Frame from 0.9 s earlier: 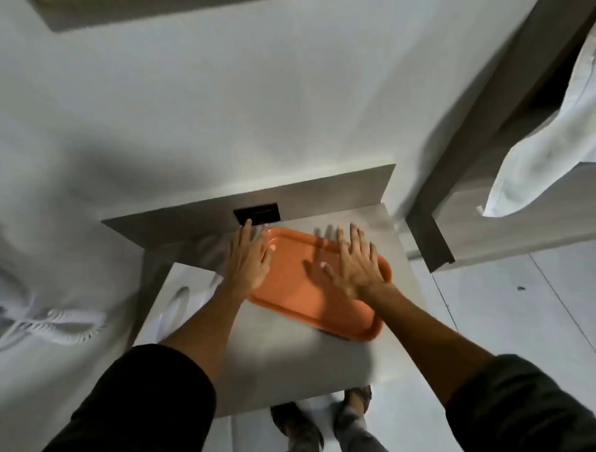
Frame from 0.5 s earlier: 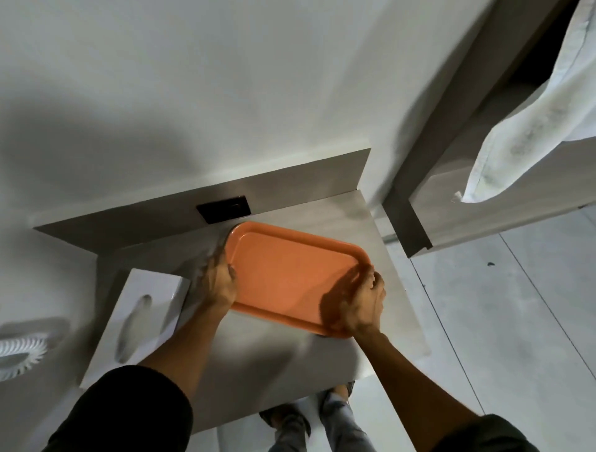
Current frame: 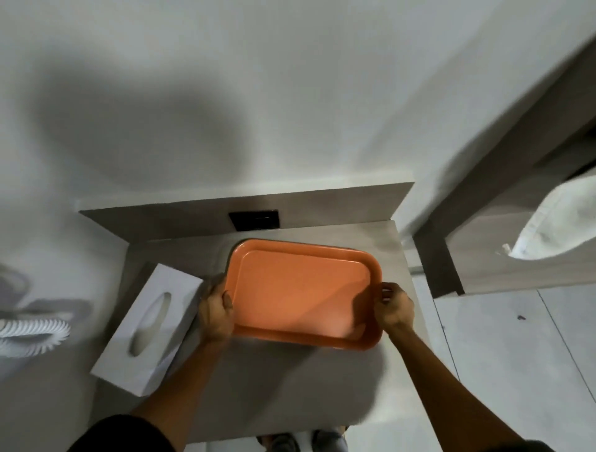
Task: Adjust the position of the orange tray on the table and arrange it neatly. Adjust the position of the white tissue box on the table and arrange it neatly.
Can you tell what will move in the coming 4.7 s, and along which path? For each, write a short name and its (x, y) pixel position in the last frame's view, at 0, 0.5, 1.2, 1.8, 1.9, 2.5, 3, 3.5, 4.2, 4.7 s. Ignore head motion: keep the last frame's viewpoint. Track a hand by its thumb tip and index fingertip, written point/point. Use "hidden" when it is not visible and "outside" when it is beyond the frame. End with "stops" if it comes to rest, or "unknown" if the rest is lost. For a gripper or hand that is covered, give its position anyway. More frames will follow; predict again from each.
orange plastic tray: (304, 294) (295, 283) (294, 282) (294, 274) stops
white tissue box: (150, 326) (150, 326) (150, 326) (150, 326) (150, 326) (150, 326) (134, 326) (138, 324) (127, 275) (120, 277)
left hand: (227, 289)/(225, 285) (220, 298)/(216, 290) (281, 361)/(273, 324) (276, 354)/(266, 316) (275, 348)/(266, 313) (256, 344)/(242, 308) (164, 346)/(126, 325) (171, 351)/(126, 323) (166, 295)/(109, 289) (158, 300)/(118, 286)
right hand: (379, 299)/(380, 290) (367, 276)/(367, 266) (322, 360)/(322, 324) (318, 353)/(323, 316) (317, 347)/(321, 310) (296, 343)/(303, 301) (209, 383)/(204, 352) (201, 386)/(196, 347) (200, 383)/(197, 346) (192, 370)/(192, 338)

